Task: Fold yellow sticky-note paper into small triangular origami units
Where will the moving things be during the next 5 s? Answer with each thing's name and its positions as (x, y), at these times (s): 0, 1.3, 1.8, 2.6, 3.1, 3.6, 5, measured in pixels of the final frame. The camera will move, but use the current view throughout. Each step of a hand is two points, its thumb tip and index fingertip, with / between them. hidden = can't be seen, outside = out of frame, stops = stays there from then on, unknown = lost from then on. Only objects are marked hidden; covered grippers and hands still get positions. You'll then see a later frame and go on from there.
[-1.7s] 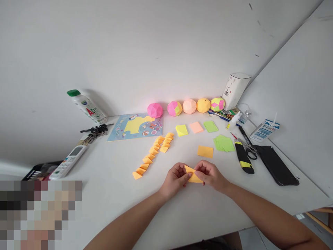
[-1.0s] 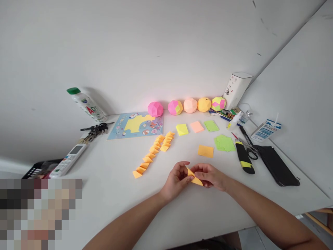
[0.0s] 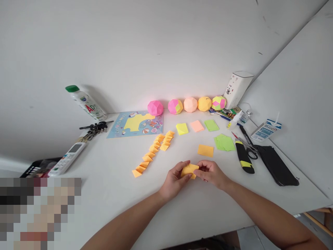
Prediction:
yellow-orange sticky-note paper: (190, 171) (191, 174) (191, 175) (191, 175) (191, 176) (191, 176) (192, 179)
left hand: (192, 174)/(191, 163) (191, 174)/(196, 173) (191, 174)/(196, 176) (191, 173)/(194, 177) (192, 174)/(195, 176) (192, 173)/(192, 175) (190, 172)/(190, 175)
right hand: (194, 171)/(197, 172) (196, 170)/(197, 170) (196, 171)/(197, 171) (199, 166)/(198, 172) (196, 172)/(195, 170) stops

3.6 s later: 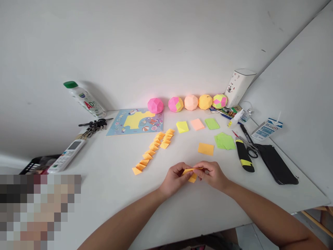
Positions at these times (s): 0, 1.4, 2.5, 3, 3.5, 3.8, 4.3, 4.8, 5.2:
left hand: (192, 171)/(193, 173) (190, 170)/(190, 173) (193, 172)/(189, 175) (191, 167)/(187, 171) (188, 165)/(187, 166) (187, 163)/(187, 165) (190, 169)/(190, 163) (190, 169)/(189, 161) (193, 176)/(192, 161)
right hand: (195, 171)/(193, 171) (195, 171)/(194, 174) (198, 173)/(200, 176) (199, 167)/(201, 171) (196, 166)/(199, 169) (196, 166)/(199, 168) (196, 166)/(199, 172) (193, 174)/(194, 171) (194, 170)/(199, 172)

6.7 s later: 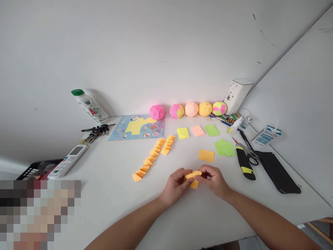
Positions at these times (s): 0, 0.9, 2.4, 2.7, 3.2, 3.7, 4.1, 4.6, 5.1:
left hand: (193, 179)/(194, 174) (192, 178)/(194, 181) (193, 179)/(195, 182) (192, 177)/(193, 178) (192, 177)/(191, 182) (192, 178)/(193, 183) (191, 178)/(194, 181) (191, 177)/(195, 180) (188, 176)/(193, 184)
right hand: (196, 176)/(202, 179) (197, 174)/(198, 175) (196, 178)/(194, 178) (197, 176)/(195, 176) (196, 177)/(195, 178) stops

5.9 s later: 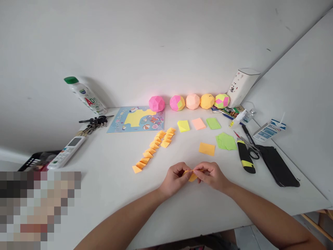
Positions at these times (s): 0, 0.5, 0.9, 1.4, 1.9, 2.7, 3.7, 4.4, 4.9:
left hand: (193, 171)/(190, 176) (191, 169)/(188, 174) (194, 175)/(192, 178) (191, 169)/(188, 174) (193, 173)/(190, 176) (192, 169)/(187, 171) (190, 169)/(194, 166) (193, 173)/(197, 163) (194, 173)/(198, 169)
right hand: (195, 172)/(195, 175) (197, 169)/(197, 169) (196, 176)/(198, 178) (201, 167)/(203, 170) (196, 174)/(200, 176) (198, 167)/(201, 170) (195, 170)/(195, 171) (195, 171)/(198, 173) (196, 171)/(200, 170)

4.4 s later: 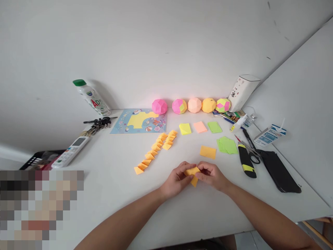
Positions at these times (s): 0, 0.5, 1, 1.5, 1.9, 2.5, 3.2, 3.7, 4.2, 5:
yellow-orange sticky-note paper: (194, 175) (191, 173) (192, 175) (194, 177) (195, 178) (195, 174) (195, 177) (197, 181) stops
left hand: (194, 176)/(198, 166) (195, 176)/(199, 172) (195, 175)/(200, 175) (196, 175)/(200, 179) (195, 175)/(196, 182) (195, 173)/(195, 173) (194, 173)/(193, 172) (195, 172)/(191, 175) stops

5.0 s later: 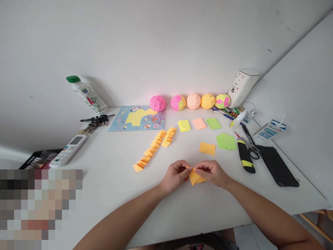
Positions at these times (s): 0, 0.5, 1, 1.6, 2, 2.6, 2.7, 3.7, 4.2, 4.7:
left hand: (193, 168)/(189, 171) (192, 167)/(189, 170) (188, 166)/(185, 171) (188, 164)/(186, 168) (189, 165)/(186, 169) (195, 172)/(189, 176) (195, 174)/(190, 177) (186, 160)/(185, 166) (190, 165)/(186, 159) (192, 170)/(190, 162)
right hand: (196, 170)/(194, 173) (196, 169)/(196, 173) (198, 170)/(201, 174) (199, 167)/(200, 172) (199, 167)/(200, 172) (196, 175)/(198, 177) (197, 177)/(199, 179) (197, 169)/(200, 174) (199, 162)/(197, 168) (197, 167)/(193, 165)

